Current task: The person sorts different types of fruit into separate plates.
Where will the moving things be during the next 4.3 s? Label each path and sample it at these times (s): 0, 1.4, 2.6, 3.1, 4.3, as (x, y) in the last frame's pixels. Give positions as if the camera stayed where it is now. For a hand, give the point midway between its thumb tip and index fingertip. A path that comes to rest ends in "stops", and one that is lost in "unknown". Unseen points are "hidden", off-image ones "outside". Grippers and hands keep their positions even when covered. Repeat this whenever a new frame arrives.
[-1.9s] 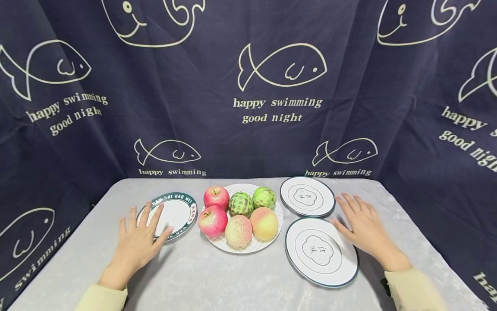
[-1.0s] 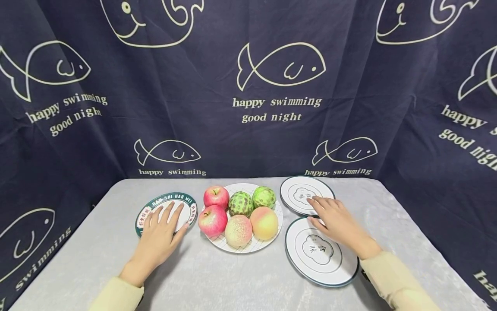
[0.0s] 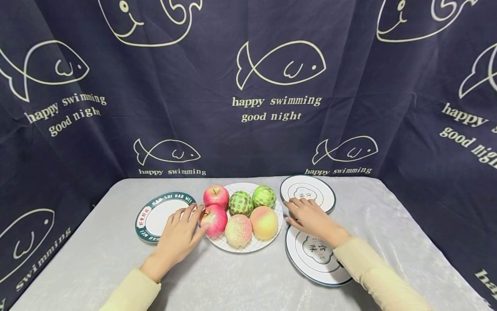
red apple: (214, 220) (214, 220) (215, 219) (215, 218) (194, 210)
left hand: (209, 217) (222, 217) (222, 218) (223, 217) (202, 209)
right hand: (290, 211) (281, 217) stops

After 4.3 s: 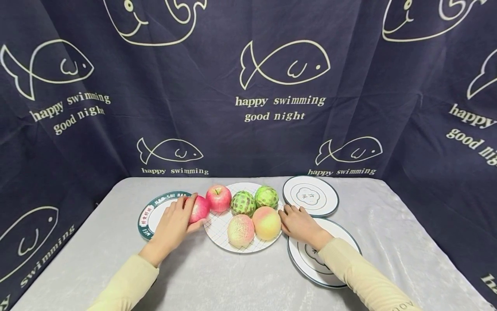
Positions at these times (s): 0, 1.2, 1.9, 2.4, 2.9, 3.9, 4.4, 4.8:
red apple: (196, 210) (166, 205) (157, 209) stops
left hand: (205, 209) (174, 204) (164, 207) (164, 208) (165, 207) (169, 203) (179, 200) (191, 200)

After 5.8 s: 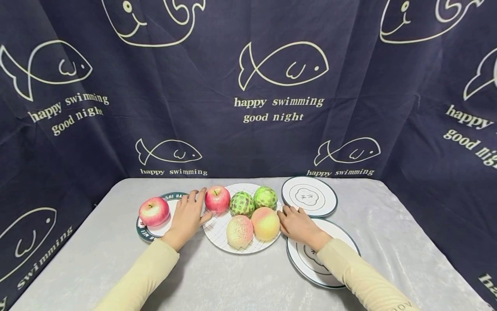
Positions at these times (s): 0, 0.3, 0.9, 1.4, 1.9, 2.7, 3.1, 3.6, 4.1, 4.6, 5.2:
red apple: (217, 200) (217, 200) (217, 200) (219, 199) (220, 199) (219, 199) (218, 198) (214, 197) (209, 199) (200, 199) (189, 200)
left hand: (213, 202) (218, 198) (225, 195) (228, 198) (227, 198) (227, 198) (225, 198) (223, 198) (217, 199) (209, 199) (196, 199)

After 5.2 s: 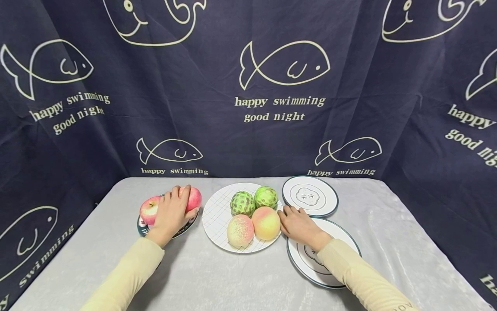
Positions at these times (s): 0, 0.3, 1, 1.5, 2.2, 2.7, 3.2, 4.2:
left hand: (197, 198) (195, 200) (193, 203) (193, 204) (192, 205) (193, 203) (196, 200) (210, 205)
right hand: (284, 219) (284, 219) (284, 219) (284, 219) (284, 219) (284, 219) (285, 218) (285, 208)

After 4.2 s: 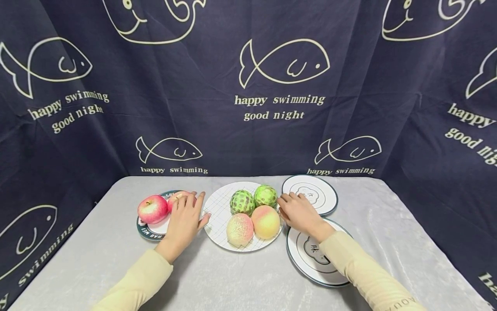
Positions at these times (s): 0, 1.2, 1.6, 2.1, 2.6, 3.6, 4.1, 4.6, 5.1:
left hand: (210, 204) (216, 226) (216, 227) stops
right hand: (284, 207) (272, 192) (268, 192) (264, 193) stops

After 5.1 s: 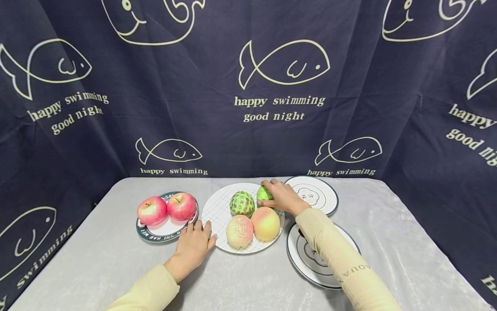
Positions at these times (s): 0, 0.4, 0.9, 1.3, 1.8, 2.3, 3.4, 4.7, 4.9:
green custard apple: (266, 195) (267, 193) (272, 190) (278, 188) (290, 187) (303, 187) (320, 189) stops
right hand: (264, 195) (265, 194) (270, 192) (277, 189) (290, 188) (302, 187) (321, 187) stops

